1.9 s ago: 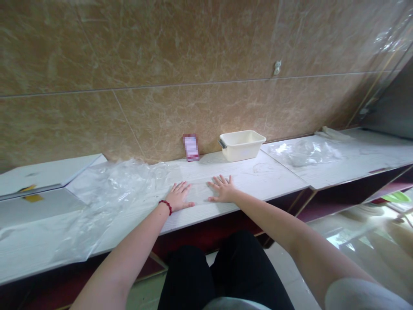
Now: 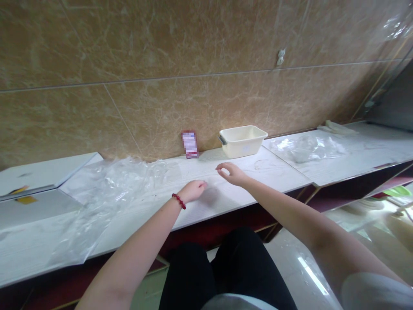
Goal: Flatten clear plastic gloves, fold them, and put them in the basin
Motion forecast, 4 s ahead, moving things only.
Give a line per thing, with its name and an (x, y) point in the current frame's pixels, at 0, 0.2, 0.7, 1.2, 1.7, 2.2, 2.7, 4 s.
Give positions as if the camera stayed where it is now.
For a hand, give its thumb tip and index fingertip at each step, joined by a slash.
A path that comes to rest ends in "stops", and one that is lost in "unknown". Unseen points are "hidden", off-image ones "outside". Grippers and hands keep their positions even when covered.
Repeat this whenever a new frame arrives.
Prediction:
clear plastic glove: (210, 180) (213, 175) (200, 176) (197, 177) (195, 177) (195, 175) (197, 173) (198, 173)
left hand: (207, 184)/(208, 190) (205, 171)/(209, 175) (189, 169)/(194, 169) (188, 171)/(191, 170) (189, 175)/(191, 170) (188, 173)/(191, 168) (188, 172)/(190, 168) (187, 169)/(193, 169)
right hand: (219, 172)/(216, 172) (224, 159)/(219, 166) (213, 155)/(206, 171) (203, 172)/(204, 173) (203, 173)/(202, 172) (204, 172)/(201, 171) (205, 167)/(201, 166) (205, 165)/(207, 165)

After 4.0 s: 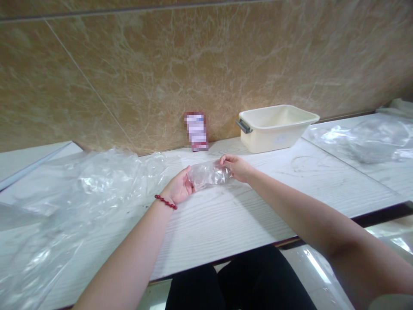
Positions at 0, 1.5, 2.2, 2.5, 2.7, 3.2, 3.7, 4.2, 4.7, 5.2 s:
left hand: (192, 168)/(201, 169) (193, 169)/(191, 159) (195, 172)/(192, 162) (196, 175)/(192, 163) (197, 177)/(192, 162) (191, 175)/(192, 166) (193, 175)/(193, 166) (193, 174)/(193, 166) (191, 172)/(194, 168) (193, 171)/(194, 172)
right hand: (220, 164)/(222, 164) (215, 169)/(217, 171) (215, 169)/(218, 170) (216, 170)/(218, 170) (216, 168)/(218, 170) (220, 170)/(221, 170) (219, 167)/(218, 158) (219, 166)/(215, 165) (221, 168)/(213, 167) (227, 169)/(213, 168)

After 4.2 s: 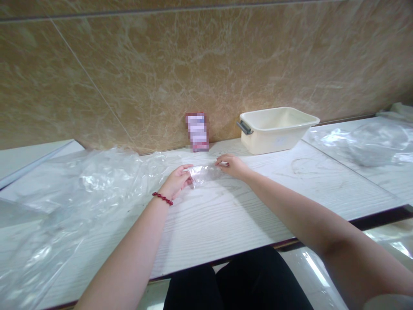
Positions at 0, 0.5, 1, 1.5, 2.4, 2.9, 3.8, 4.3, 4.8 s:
clear plastic glove: (205, 175) (205, 174) (204, 175) (206, 175) (203, 181) (204, 180) (214, 165) (215, 165) (210, 180)
left hand: (193, 174)/(194, 166) (192, 172)/(194, 168) (194, 171)/(194, 172) (197, 177)/(198, 171) (198, 184)/(202, 176) (197, 184)/(199, 174) (206, 175)/(202, 161) (209, 178)/(210, 172) (205, 172)/(205, 170)
right hand: (219, 167)/(215, 166) (221, 169)/(213, 168) (227, 170)/(213, 169) (221, 163)/(218, 159) (204, 186)/(205, 172) (211, 176)/(214, 165) (220, 164)/(215, 155) (220, 160)/(213, 155) (212, 168)/(206, 171)

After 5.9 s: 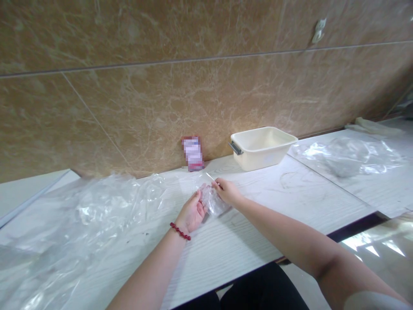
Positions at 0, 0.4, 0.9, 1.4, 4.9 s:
clear plastic glove: (212, 196) (211, 196) (243, 124) (257, 137) hidden
right hand: (213, 184)/(214, 189) (208, 191)/(209, 193) (243, 125)/(243, 127) (260, 136)/(265, 137) unknown

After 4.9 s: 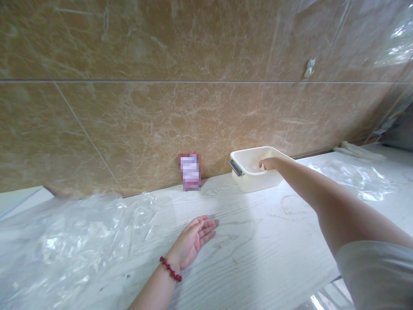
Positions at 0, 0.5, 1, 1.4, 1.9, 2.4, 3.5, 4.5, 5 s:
clear plastic glove: hidden hidden hidden hidden hidden (129, 223) (143, 223) (201, 261) (195, 261)
left hand: (204, 222)/(208, 218) (204, 222)/(208, 218) (204, 222)/(208, 218) (205, 223)/(208, 218) (204, 223)/(207, 220) (204, 223)/(208, 220) (163, 222)/(163, 217) unknown

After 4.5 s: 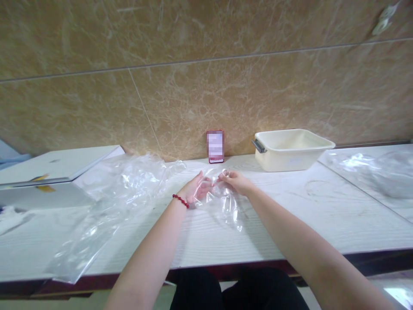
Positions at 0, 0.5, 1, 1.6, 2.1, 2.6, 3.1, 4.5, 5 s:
clear plastic glove: (219, 198) (214, 198) (215, 198) (217, 142) (214, 183) (217, 215) (219, 211) (222, 229) (224, 203)
right hand: (221, 175)/(221, 178) (227, 170)/(228, 175) (227, 170)/(229, 173) (234, 138)/(232, 135) (237, 189)/(228, 182) (243, 229)/(232, 214) (219, 200)/(217, 188) unknown

